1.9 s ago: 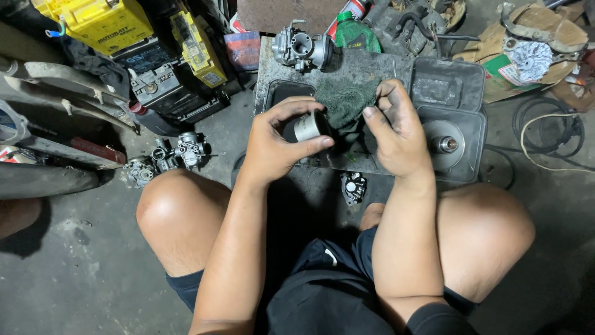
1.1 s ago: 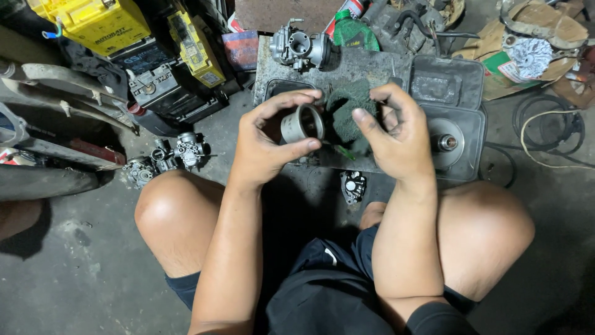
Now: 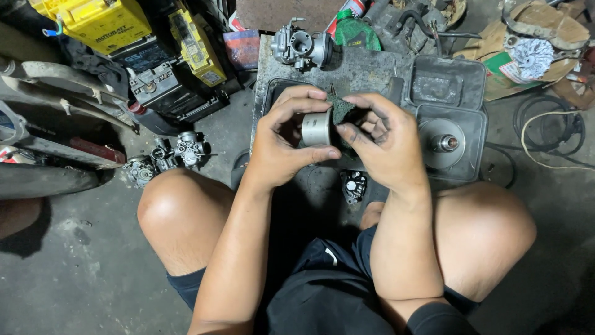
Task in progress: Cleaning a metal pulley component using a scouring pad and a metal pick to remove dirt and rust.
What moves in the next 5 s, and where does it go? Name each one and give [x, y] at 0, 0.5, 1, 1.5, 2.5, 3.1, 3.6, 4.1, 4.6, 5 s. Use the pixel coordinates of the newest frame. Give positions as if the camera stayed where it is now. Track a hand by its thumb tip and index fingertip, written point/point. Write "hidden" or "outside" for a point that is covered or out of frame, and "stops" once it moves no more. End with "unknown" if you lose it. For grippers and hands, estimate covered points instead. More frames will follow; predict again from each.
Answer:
silver metal cylindrical sleeve: [317, 128] [339, 132] [354, 131] [358, 115] [387, 116] hidden hidden [382, 135] stops
dark green scouring cloth: [342, 114] [367, 121] [381, 118] [396, 115] [469, 111] [437, 104] [405, 94] [381, 98] [362, 93] [337, 109]
left hand: [344, 156]/[329, 108] [367, 166]/[355, 108] [384, 166]/[373, 105] [385, 139]/[369, 93] [371, 120]/[383, 103] [402, 111]/[399, 92] [365, 70]/[358, 59] [320, 95]/[308, 66] [311, 60]/[311, 39] [292, 107]/[290, 50]
right hand: [337, 128]/[345, 103] [368, 130]/[376, 110] [385, 127]/[394, 113] [408, 115]/[423, 101] [504, 112]/[534, 97] [466, 106]/[491, 88] [454, 103]/[472, 67] [435, 85]/[450, 74] [436, 68]/[441, 56] [372, 110]/[413, 46]

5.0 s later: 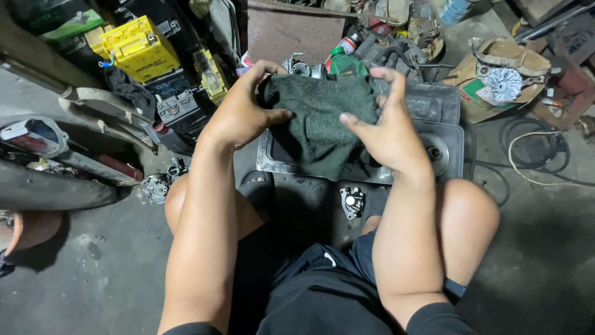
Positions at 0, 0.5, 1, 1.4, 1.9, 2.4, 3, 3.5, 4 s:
dark green scouring cloth: [321, 119] [317, 137] [310, 133] [308, 132] [315, 113] [303, 93] [301, 94] [298, 100] [310, 123]
left hand: [286, 119]/[284, 75] [270, 118]/[257, 113] [269, 89]/[263, 87] [269, 89]/[265, 91] [264, 100]/[259, 81] [229, 70]/[232, 61] [245, 81]/[235, 62] [234, 74]/[227, 76] [277, 94]/[276, 91]
right hand: [349, 121]/[374, 72] [345, 120]/[366, 95] [337, 134]/[338, 124] [341, 135]/[340, 109] [365, 90]/[361, 63] [362, 86]/[374, 48] [360, 90]/[361, 64] [358, 79]/[361, 74] [332, 90]/[335, 88]

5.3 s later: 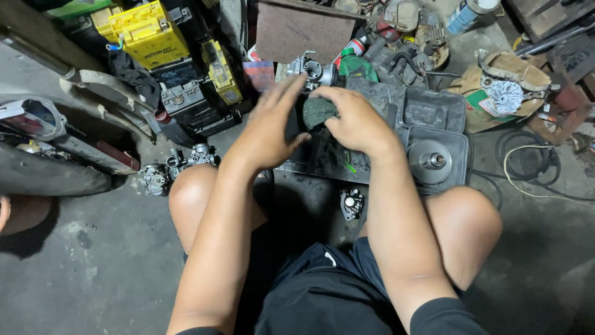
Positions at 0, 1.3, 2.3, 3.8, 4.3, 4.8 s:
left hand: [304, 136]/[305, 73] [303, 116]/[325, 90] [294, 129]/[284, 125] [297, 119]/[300, 94] [291, 119]/[292, 119] [290, 125]/[289, 129]
right hand: [332, 120]/[312, 93] [309, 138]/[306, 124] [297, 104]/[291, 98] [315, 141]/[326, 136] [308, 145]/[309, 131] [309, 130]/[305, 116]

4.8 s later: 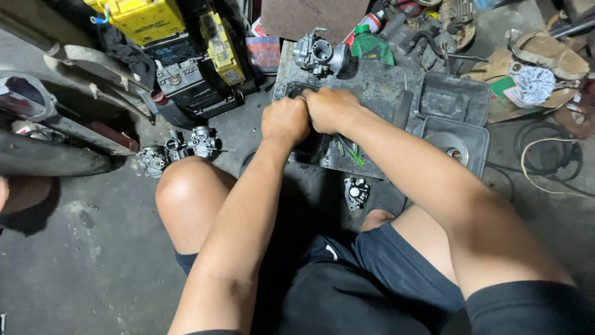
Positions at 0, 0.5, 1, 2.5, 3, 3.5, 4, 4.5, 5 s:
silver metal cylindrical sleeve: hidden hidden [391, 132] [391, 132] hidden hidden hidden [388, 131] [402, 115]
dark green scouring cloth: hidden hidden hidden [319, 93] [329, 97] [350, 96] [326, 78] [319, 88] [319, 91]
left hand: [297, 111]/[296, 115] [304, 114]/[297, 112] [303, 117]/[300, 113] [324, 103]/[311, 96] [317, 91]/[311, 98] [321, 102]/[317, 80] [315, 82]/[311, 81] [307, 81]/[289, 68] [315, 91]/[297, 75]
right hand: [318, 118]/[313, 102] [314, 98]/[315, 99] [305, 98]/[314, 94] [318, 115]/[328, 92] [334, 102]/[344, 86] [382, 98]/[381, 84] [353, 150]/[340, 133] [381, 140]/[393, 125] [387, 121]/[404, 108]

